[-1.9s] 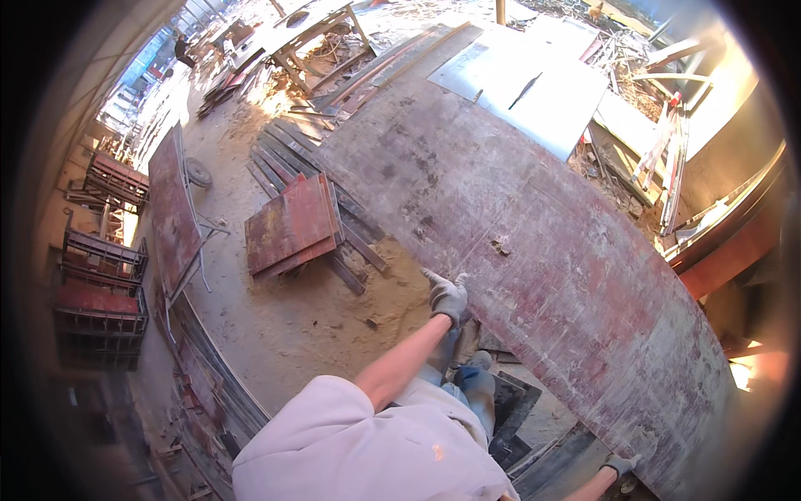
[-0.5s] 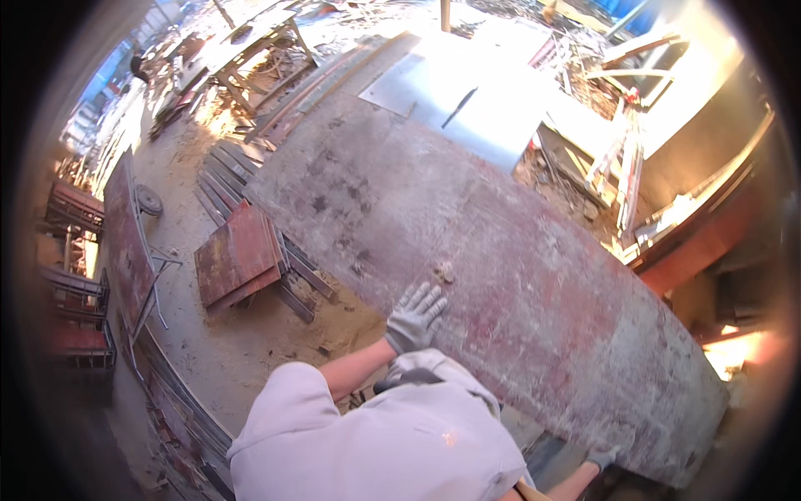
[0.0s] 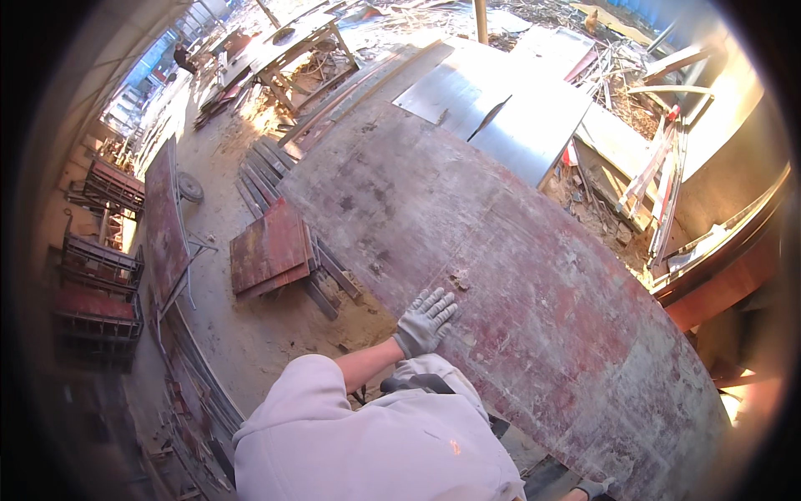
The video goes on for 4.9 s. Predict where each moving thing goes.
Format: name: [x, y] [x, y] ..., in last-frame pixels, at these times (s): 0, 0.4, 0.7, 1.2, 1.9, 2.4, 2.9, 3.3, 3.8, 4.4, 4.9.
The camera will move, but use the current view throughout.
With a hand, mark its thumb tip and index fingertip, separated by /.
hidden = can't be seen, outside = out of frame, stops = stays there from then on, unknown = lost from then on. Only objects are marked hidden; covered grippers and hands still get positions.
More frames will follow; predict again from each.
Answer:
large worn red plywood sheet: [519, 298] [527, 290] [530, 284] [541, 268] [560, 246] [559, 246] [560, 239] [562, 232] [571, 219] [578, 212] [592, 182]
left hand: [449, 322]/[456, 302] [457, 315]/[463, 294] [462, 302]/[468, 281] [477, 284]/[482, 264] [505, 261]/[509, 239] [508, 259]/[511, 235] [509, 256]/[514, 231] [507, 257]/[511, 233] [521, 241]/[525, 216] unknown
right hand: [616, 475]/[610, 471] [624, 470]/[619, 467] [630, 463]/[621, 459] [646, 444]/[637, 439] [666, 424]/[657, 427] [664, 422]/[655, 424] [658, 421]/[648, 420] [666, 409]/[653, 414] [676, 395]/[671, 397] [695, 359]/[688, 365] [695, 351]/[696, 356]

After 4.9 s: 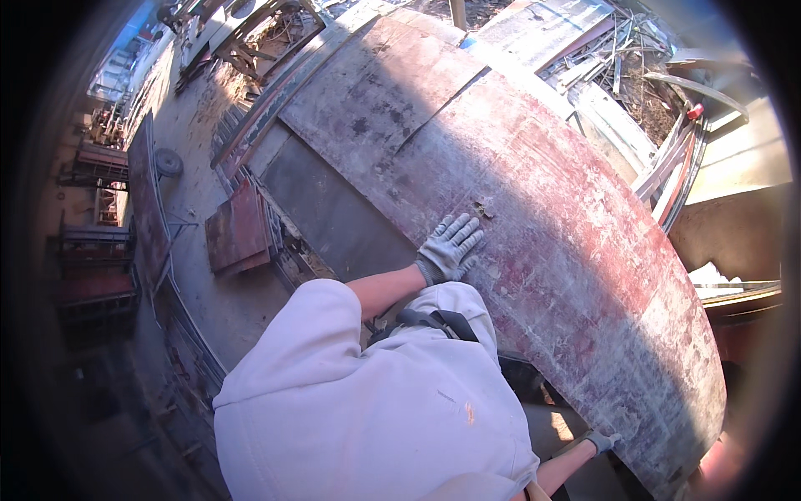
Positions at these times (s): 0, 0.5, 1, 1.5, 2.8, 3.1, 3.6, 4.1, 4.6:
large worn red plywood sheet: [541, 230] [543, 232] [551, 226] [552, 233] [561, 330] [518, 366] [450, 405] [452, 390] [307, 366]
left hand: [473, 260]/[481, 231] [476, 259]/[484, 230] [483, 253]/[491, 224] [485, 254]/[494, 226] [539, 278]/[537, 233] [535, 335]/[524, 286] [468, 368]/[461, 363] [376, 485]/[376, 465] [217, 376]/[224, 371]
right hand: [618, 431]/[620, 431] [618, 432]/[613, 431] [625, 424]/[625, 422] [624, 427]/[624, 428] [547, 466]/[548, 458] [499, 481]/[500, 474] [444, 499]/[438, 496] outside/[424, 497] [410, 476]/[407, 470]

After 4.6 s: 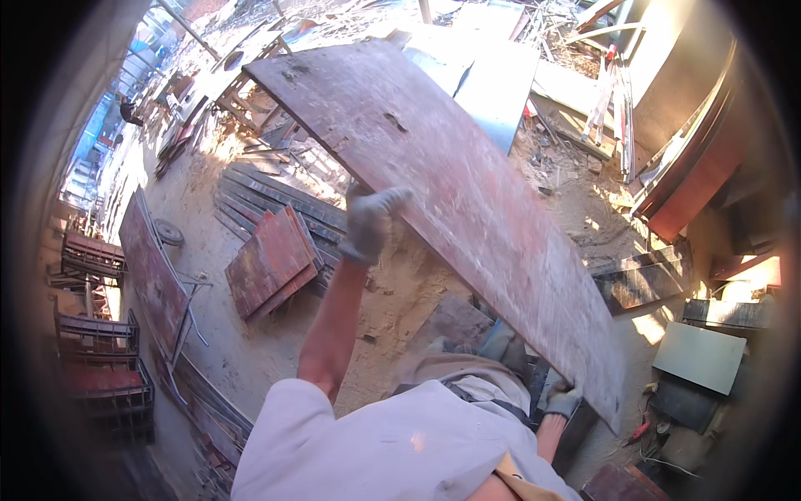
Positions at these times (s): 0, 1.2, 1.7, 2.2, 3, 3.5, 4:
large worn red plywood sheet: [473, 213] [499, 194] [496, 191] [489, 177] [485, 168] [482, 172] [484, 163]
left hand: [404, 193]/[410, 190] [359, 198]/[345, 216] [364, 195]/[349, 212] [369, 178]/[347, 171] [381, 170]/[381, 157] [379, 175]/[380, 162] [384, 163]/[384, 150]
right hand: [579, 373]/[573, 370] [597, 331]/[611, 331] [600, 325]/[614, 326] [615, 310]/[600, 312] [624, 295]/[614, 298] [623, 308]/[612, 311] [626, 296]/[613, 299]

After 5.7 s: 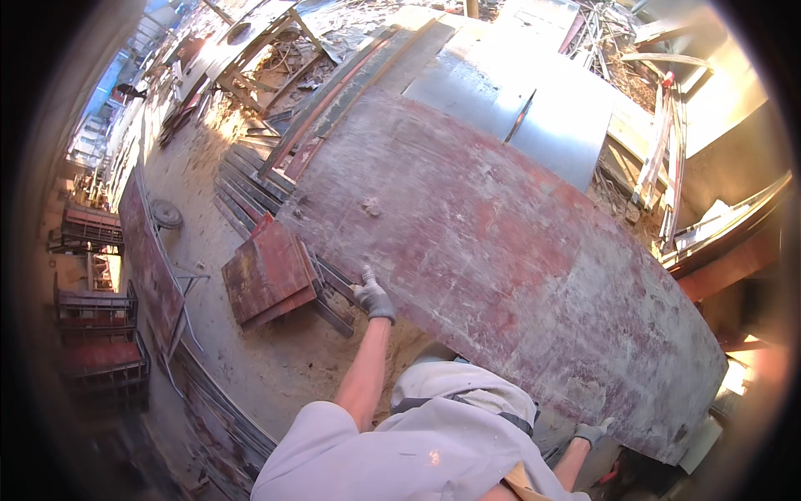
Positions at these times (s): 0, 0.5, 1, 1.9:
large worn red plywood sheet: [513, 261] [518, 257] [527, 253] [547, 207]
left hand: [364, 266]/[365, 281] [365, 258]/[364, 274] [366, 251]/[361, 270] [406, 194]/[376, 213]
right hand: [615, 418]/[605, 413] [612, 418]/[602, 412] [618, 414]/[607, 407] [646, 362]/[636, 361]

